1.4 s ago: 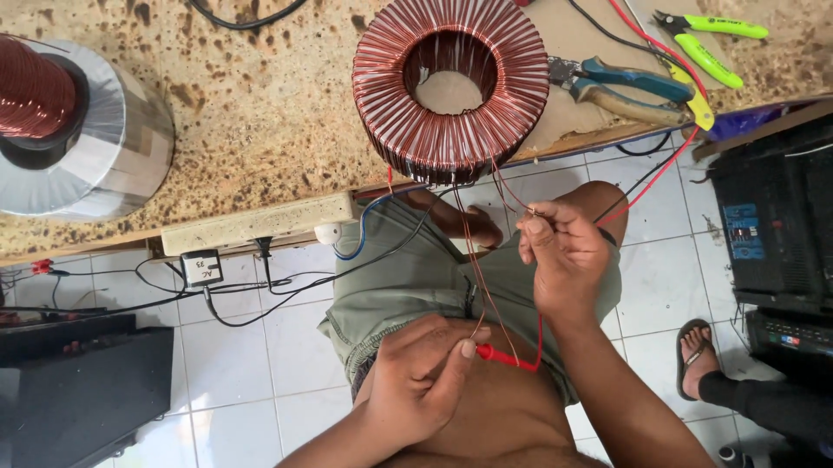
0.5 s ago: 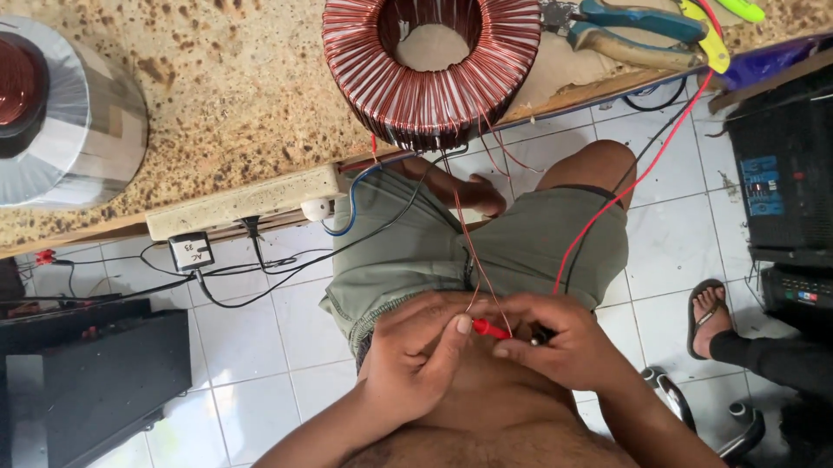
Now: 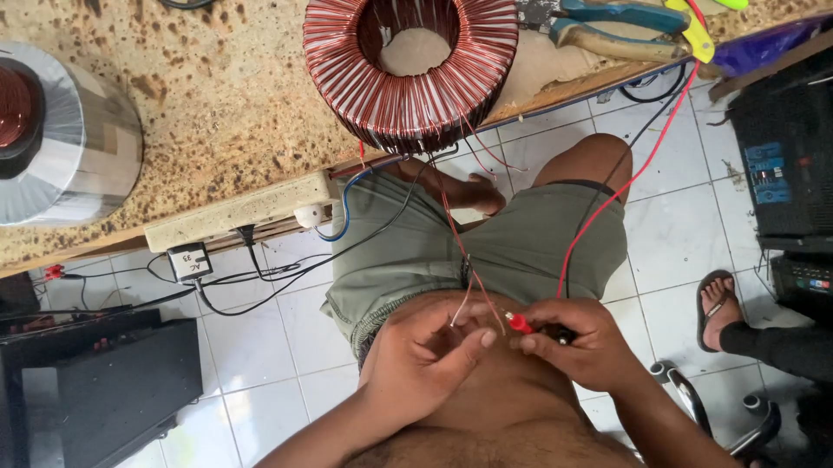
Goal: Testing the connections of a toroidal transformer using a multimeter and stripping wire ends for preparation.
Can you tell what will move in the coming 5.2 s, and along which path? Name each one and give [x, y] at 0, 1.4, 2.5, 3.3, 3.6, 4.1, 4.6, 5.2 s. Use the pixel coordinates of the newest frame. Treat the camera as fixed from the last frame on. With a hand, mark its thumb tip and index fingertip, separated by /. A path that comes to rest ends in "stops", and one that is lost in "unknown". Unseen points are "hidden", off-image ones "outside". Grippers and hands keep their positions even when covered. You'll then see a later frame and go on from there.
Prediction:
red multimeter probe: [523, 325] [476, 343] [476, 331] [474, 328] [458, 323] [451, 318] [433, 304] [446, 322]
black multimeter probe: [560, 335] [513, 361] [519, 229] [515, 208] [515, 202] [527, 189] stops
long copper lead with bent tip: [459, 247] [430, 243] stops
long straight copper lead: [465, 254] [439, 250] [442, 249] [438, 244] [433, 245] [430, 242] [427, 244] [423, 245]
short copper lead: [491, 153] [491, 153] [491, 153] [491, 151] [491, 149] [501, 143] stops
left hand: [492, 328]/[496, 314] [451, 334]/[433, 354] [453, 335]/[435, 361] [448, 334]/[427, 364] [441, 334]/[428, 353] [430, 331]/[421, 342] [423, 333]/[411, 331] [419, 327]/[402, 363]
right hand: [523, 341]/[519, 326] [476, 351]/[470, 335] [523, 202]/[528, 164] [512, 183]/[516, 162] [513, 181]/[517, 159] [523, 172]/[527, 153] [525, 167]/[526, 148] [522, 171]/[524, 156]

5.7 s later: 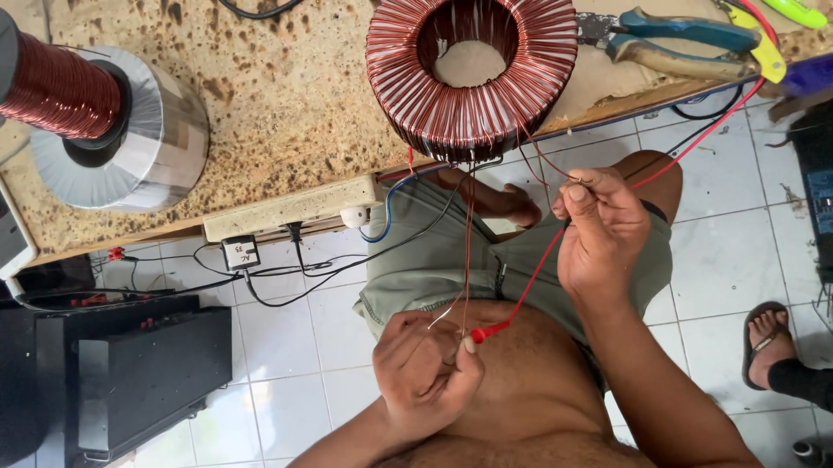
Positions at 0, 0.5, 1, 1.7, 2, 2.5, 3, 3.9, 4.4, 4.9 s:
red multimeter probe: [489, 331] [490, 336] [513, 352] [533, 356] [537, 355] [536, 354] [536, 354] [521, 346] [540, 323] [516, 340]
black multimeter probe: [569, 217] [564, 218] [567, 222] [571, 223] [570, 222] [571, 223] [573, 222] [566, 316] [580, 350] [561, 368]
long copper lead with bent tip: [467, 251] [467, 251] [467, 251] [467, 251] [467, 251] [467, 251] [467, 251] [467, 251] [467, 251] [494, 249]
long straight copper lead: [467, 254] [470, 256] [475, 254] [484, 253] [482, 253] [483, 254] [483, 254] [482, 255] [487, 259] [479, 251]
left hand: [466, 337]/[447, 371] [469, 341]/[444, 374] [480, 339]/[461, 365] [490, 343]/[469, 366] [487, 342]/[468, 366] [488, 345]/[473, 364] [488, 345]/[474, 364] [490, 346]/[476, 362] [499, 350]/[484, 342] [485, 337]/[490, 330]
right hand: [574, 187]/[577, 176] [576, 187]/[578, 176] [579, 188]/[580, 177] [585, 186]/[583, 178] [583, 188]/[581, 178] [576, 188]/[580, 178] [584, 189]/[581, 175] [531, 322]/[520, 306] [540, 337]/[530, 297] [519, 351]/[504, 316]

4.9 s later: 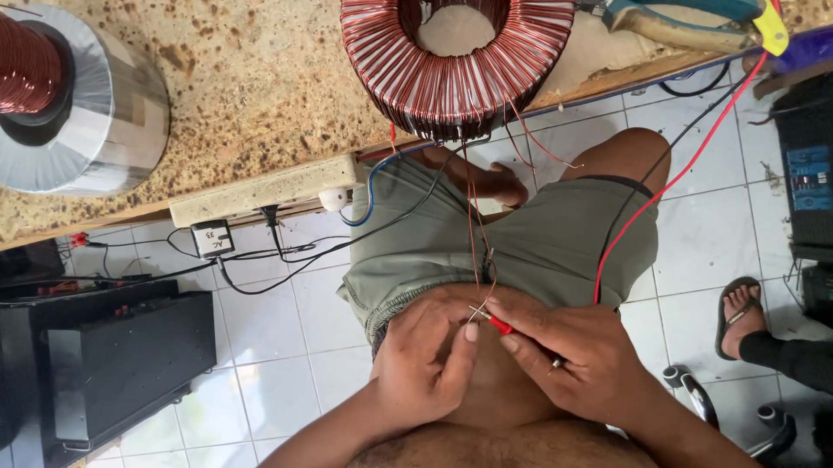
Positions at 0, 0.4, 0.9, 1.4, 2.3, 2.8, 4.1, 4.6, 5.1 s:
red multimeter probe: [505, 328] [499, 333] [519, 339] [526, 332] [527, 332] [524, 333] [508, 290] [506, 260] [529, 305]
black multimeter probe: [552, 356] [538, 357] [565, 242] [558, 216] [560, 213] [564, 204] [591, 171] [603, 150] [590, 167]
long copper lead with bent tip: [484, 237] [479, 235] [476, 237] [478, 234] [479, 232] [475, 230] [471, 213] [460, 191] [469, 214]
short copper lead: [539, 147] [539, 147] [539, 147] [516, 151] [540, 137] [539, 139] [555, 126] [565, 110] [556, 127]
left hand: [473, 327]/[478, 319] [472, 310]/[452, 341] [470, 310]/[445, 343] [474, 309]/[447, 341] [474, 308]/[454, 340] [469, 309]/[446, 340] [456, 283]/[424, 317] [442, 232]/[396, 271] [446, 280]/[425, 306]
right hand: [509, 339]/[493, 304] [497, 346]/[483, 307] [568, 212]/[577, 188] [550, 176]/[558, 161] [564, 175]/[560, 152] [572, 170]/[561, 155] [591, 159]/[582, 149] [603, 139]/[593, 132] [600, 158]/[579, 146]

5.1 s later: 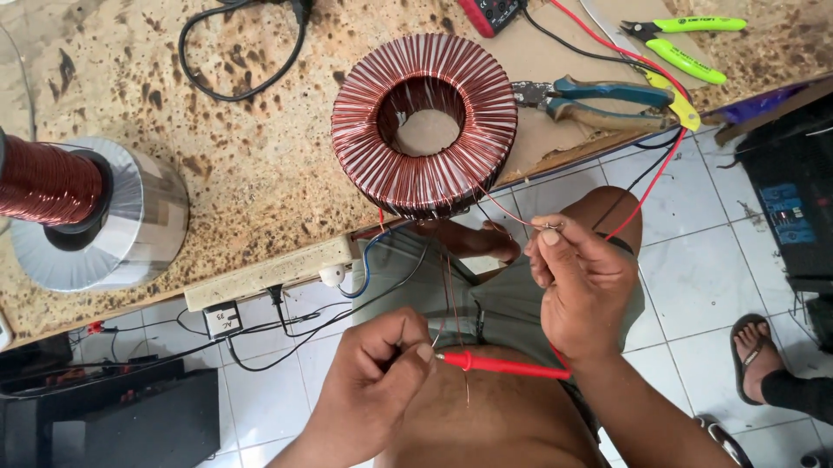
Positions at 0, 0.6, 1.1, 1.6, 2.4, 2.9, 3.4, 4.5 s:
red multimeter probe: [501, 367] [492, 367] [528, 378] [518, 356] [487, 193] [484, 177] [482, 178] [472, 180]
black multimeter probe: [544, 239] [542, 246] [535, 251] [545, 240] [544, 226] [542, 221] [540, 226] [521, 235]
long copper lead with bent tip: [446, 286] [442, 295] [461, 297] [450, 283] [408, 183] [400, 171] [399, 168] [394, 164]
left hand: [427, 348]/[409, 374] [420, 357]/[398, 385] [459, 375]/[435, 383] [441, 341]/[410, 358] [390, 198]/[365, 203] [382, 183]/[367, 180] [380, 182]/[367, 177] [379, 173]/[352, 190]

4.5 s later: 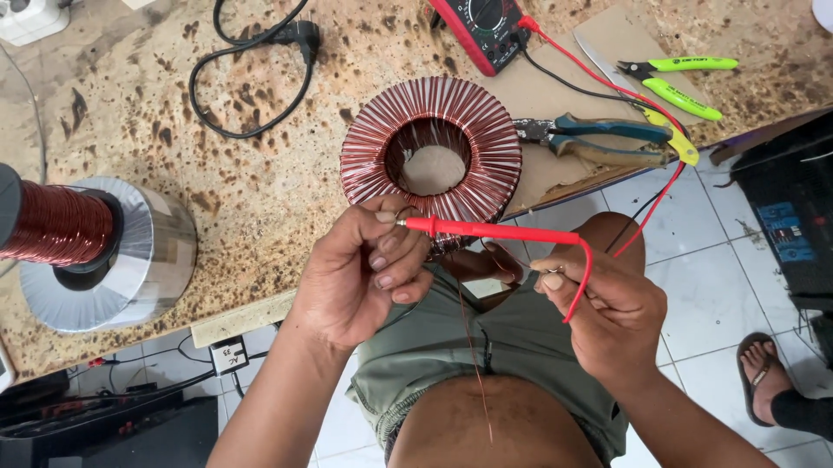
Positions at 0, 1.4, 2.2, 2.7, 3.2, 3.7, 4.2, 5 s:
red multimeter probe: [489, 230] [480, 207] [453, 240] outside [570, 448] [567, 454] [563, 463] [481, 438]
black multimeter probe: [535, 277] [547, 274] [524, 286] [518, 297] [516, 302] [527, 307] [532, 305] [524, 293]
long copper lead with bent tip: [409, 209] [406, 192] [425, 223] stops
long straight copper lead: [470, 341] [470, 341] [470, 341] [470, 341] [470, 341] [488, 344] [473, 348] [473, 348]
short copper lead: [513, 256] [510, 250] [501, 268] [492, 264] [490, 269] [488, 262] [491, 263] [496, 261]
left hand: [398, 225]/[371, 241] [393, 197]/[368, 221] [376, 207]/[333, 264] outside outside outside outside [431, 407]/[456, 411]
right hand: [552, 276]/[543, 269] [546, 273]/[541, 267] [527, 293]/[523, 285] [518, 298]/[513, 288] [509, 298]/[508, 292] [510, 298]/[507, 291] [516, 296]/[513, 290] [528, 290]/[526, 285]

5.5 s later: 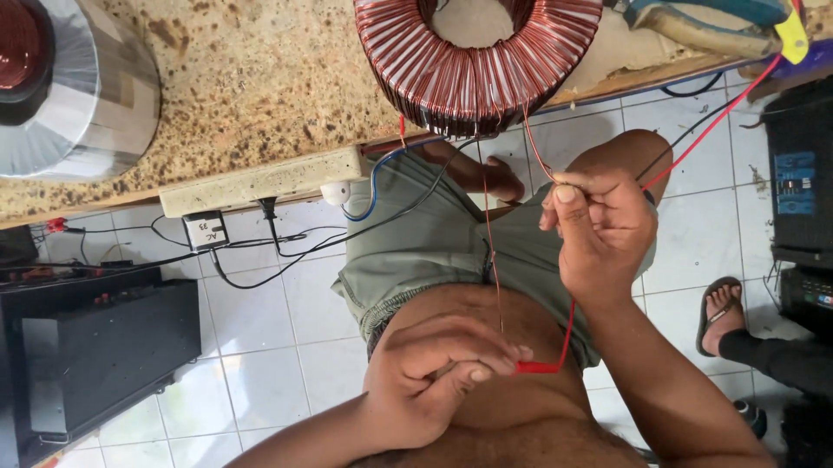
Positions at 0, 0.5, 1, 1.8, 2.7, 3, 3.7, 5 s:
red multimeter probe: [531, 367] [540, 233] [549, 217] [541, 230] [535, 233] [533, 241] [533, 243] [535, 254]
black multimeter probe: [560, 192] [546, 196] [548, 196] [535, 204] [576, 213] [578, 219] [569, 208] [571, 211]
long straight copper lead: [492, 247] [492, 247] [492, 247] [514, 233] [525, 185] [527, 184] [527, 194] [520, 165]
left hand: [481, 360]/[511, 365] [523, 217]/[535, 207] [525, 343]/[502, 309] [506, 323]/[542, 284] [502, 239]/[516, 188] [504, 248]/[521, 204] [503, 250]/[524, 219] [508, 142]/[535, 149]
right hand: [566, 187]/[563, 183] [569, 184]/[562, 181] [572, 187]/[568, 187] [557, 194]/[552, 186] [564, 193]/[558, 187] [558, 196]/[554, 189] [556, 201]/[552, 188] [550, 200]/[546, 194]

